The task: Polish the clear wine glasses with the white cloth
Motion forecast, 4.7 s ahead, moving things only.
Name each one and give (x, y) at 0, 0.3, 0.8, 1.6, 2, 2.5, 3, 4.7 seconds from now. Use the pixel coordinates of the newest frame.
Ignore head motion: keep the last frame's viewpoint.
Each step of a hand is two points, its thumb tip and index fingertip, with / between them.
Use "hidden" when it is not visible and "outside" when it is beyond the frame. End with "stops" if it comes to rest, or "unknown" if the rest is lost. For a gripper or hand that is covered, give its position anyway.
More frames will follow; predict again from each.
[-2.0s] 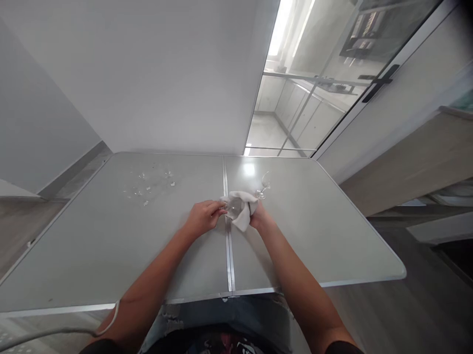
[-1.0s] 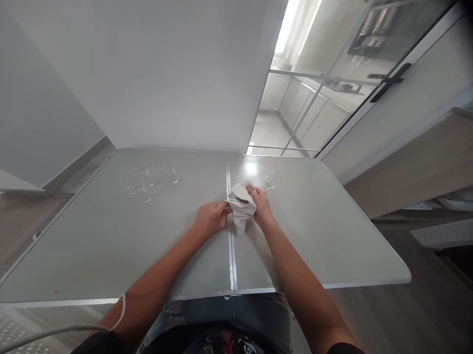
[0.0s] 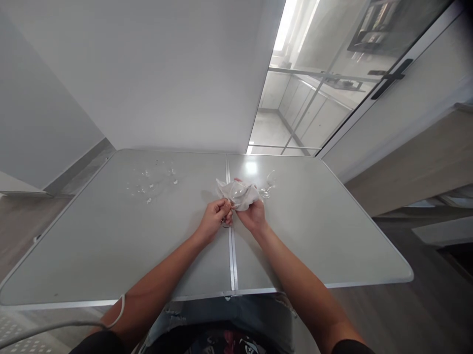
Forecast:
white cloth: (241, 195) (231, 192) (234, 193) (219, 215) (228, 202) (225, 218) (227, 218) (232, 195)
clear wine glass: (235, 196) (232, 193) (236, 196) (219, 198) (217, 198) (218, 199) (217, 198) (209, 191)
left hand: (232, 201)/(233, 210) (228, 202)/(227, 209) (233, 201)/(235, 213) (211, 190)/(212, 187) (220, 195)/(218, 186) (209, 191)/(221, 187) (205, 192)/(219, 187) (207, 195)/(201, 181)
right hand: (248, 188)/(236, 187) (236, 193)/(232, 186) (249, 185)/(235, 192) (222, 207)/(219, 205) (224, 209)/(220, 208) (223, 210)/(220, 212) (222, 208)/(222, 213) (237, 190)/(232, 189)

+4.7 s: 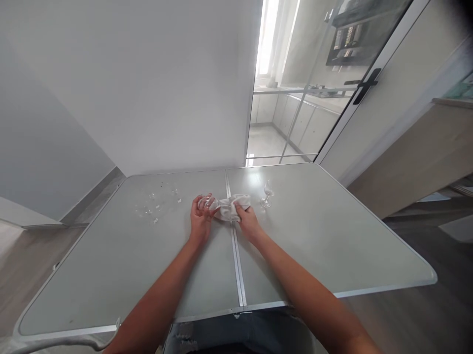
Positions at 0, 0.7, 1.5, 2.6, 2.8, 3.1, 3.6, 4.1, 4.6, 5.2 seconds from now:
white cloth: (233, 207) (235, 208) (229, 211) (234, 239) (239, 234) (282, 221) (294, 219) (298, 238) (232, 215) (229, 220)
clear wine glass: (211, 206) (214, 216) (210, 215) (223, 213) (228, 209) (307, 194) (290, 195) stops
left hand: (208, 209)/(203, 197) (227, 215)/(225, 214) (222, 210)/(221, 210) (228, 213)/(230, 208) (234, 219)/(232, 204) (228, 214)/(231, 213) (230, 214)/(233, 216) (233, 218)/(236, 219) (216, 208)/(220, 215) (210, 203)/(214, 204)
right hand: (237, 202)/(232, 202) (237, 204)/(235, 206) (229, 210)/(229, 207) (229, 218)/(227, 215) (235, 216)/(232, 214) (286, 194)/(284, 194) (287, 200)/(288, 201) (284, 207)/(287, 213) (245, 195)/(234, 198) (238, 211)/(237, 214)

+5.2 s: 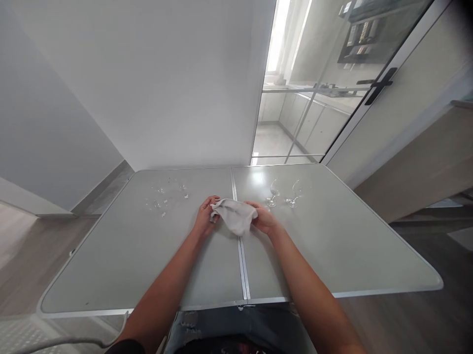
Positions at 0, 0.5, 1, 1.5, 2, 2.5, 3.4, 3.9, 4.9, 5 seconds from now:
white cloth: (235, 216) (233, 224) (233, 208) (233, 211) (236, 211) (238, 213) (240, 205) (232, 215) (234, 223) (235, 216)
clear wine glass: (183, 190) (183, 190) (183, 190) (183, 190) (183, 190) (183, 194) (224, 211) (227, 216) (226, 227) (228, 220)
left hand: (216, 199)/(220, 201) (229, 209)/(227, 202) (219, 214)/(221, 204) (218, 203)/(216, 200) (218, 207)/(226, 204) (196, 195)/(179, 191) (230, 217)/(226, 204) (230, 225)/(229, 210) (229, 216)/(225, 232) (231, 218)/(228, 229)
right hand: (244, 209)/(243, 211) (241, 212)/(241, 214) (248, 210)/(245, 205) (248, 203)/(251, 207) (240, 204)/(239, 203) (241, 203)/(240, 206) (241, 207)/(238, 201) (237, 212)/(235, 195) (243, 216)/(231, 211) (242, 212)/(232, 206)

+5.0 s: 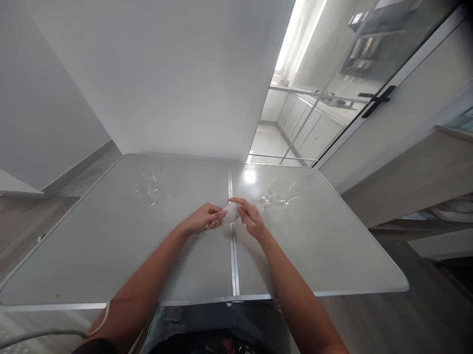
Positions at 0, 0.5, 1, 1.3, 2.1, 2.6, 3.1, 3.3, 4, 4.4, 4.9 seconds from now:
white cloth: (232, 212) (246, 192) (238, 193) (231, 199) (228, 194) (235, 200) (223, 202) (228, 210) (224, 216) stops
clear wine glass: (225, 215) (220, 198) (226, 199) (228, 204) (227, 202) (231, 202) (218, 195) (222, 200) (216, 198) stops
left hand: (227, 214)/(222, 225) (222, 203)/(222, 195) (228, 203)/(224, 215) (224, 214)/(222, 215) (228, 206)/(223, 216) (229, 206)/(225, 217) (218, 201)/(219, 211) (222, 204)/(222, 208) (215, 199)/(218, 190) stops
right hand: (239, 208)/(229, 201) (253, 193)/(253, 191) (237, 199)/(231, 193) (229, 209)/(223, 199) (226, 210)/(221, 198) (245, 196)/(237, 199) (224, 212)/(218, 209) (229, 206)/(227, 208) (221, 215)/(220, 217) (221, 213)/(220, 217) (222, 211)/(220, 216)

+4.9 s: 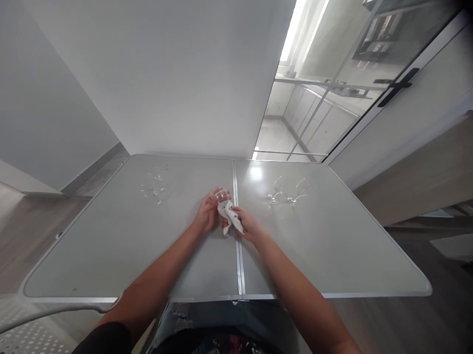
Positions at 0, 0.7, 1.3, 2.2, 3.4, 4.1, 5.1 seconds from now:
white cloth: (230, 216) (224, 217) (230, 220) (233, 209) (241, 201) stops
clear wine glass: (222, 199) (219, 197) (224, 199) (220, 197) (225, 207) (227, 201) (236, 199)
left hand: (218, 196)/(222, 190) (221, 198)/(220, 189) (220, 197)/(224, 191) (219, 202)/(218, 188) (232, 216)/(224, 199) (230, 208)/(219, 192) (226, 212)/(222, 188)
right hand: (226, 210)/(225, 215) (226, 211)/(227, 213) (225, 211)/(225, 215) (238, 200)/(237, 205) (244, 196)/(240, 196) (247, 204)/(243, 203) (242, 206)/(240, 206)

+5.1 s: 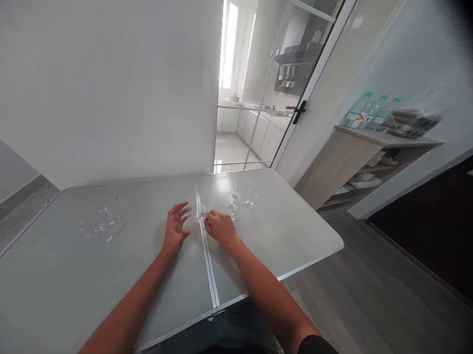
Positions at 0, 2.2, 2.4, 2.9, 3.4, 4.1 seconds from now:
white cloth: (207, 216) (251, 250) (227, 244) (193, 224) (194, 231) (194, 230)
clear wine glass: (198, 214) (263, 195) stops
clear wine glass: (100, 230) (93, 228) (131, 220) (184, 222) (188, 227) (189, 228)
left hand: (189, 228)/(183, 206) (115, 220)/(78, 225) (148, 217)/(131, 207) (185, 229)/(187, 213) (190, 235)/(188, 219) (191, 235)/(190, 218)
right hand: (206, 220)/(205, 220) (255, 249)/(253, 242) (231, 233)/(233, 228) (191, 226)/(192, 216) (195, 231)/(193, 204) (199, 233)/(193, 204)

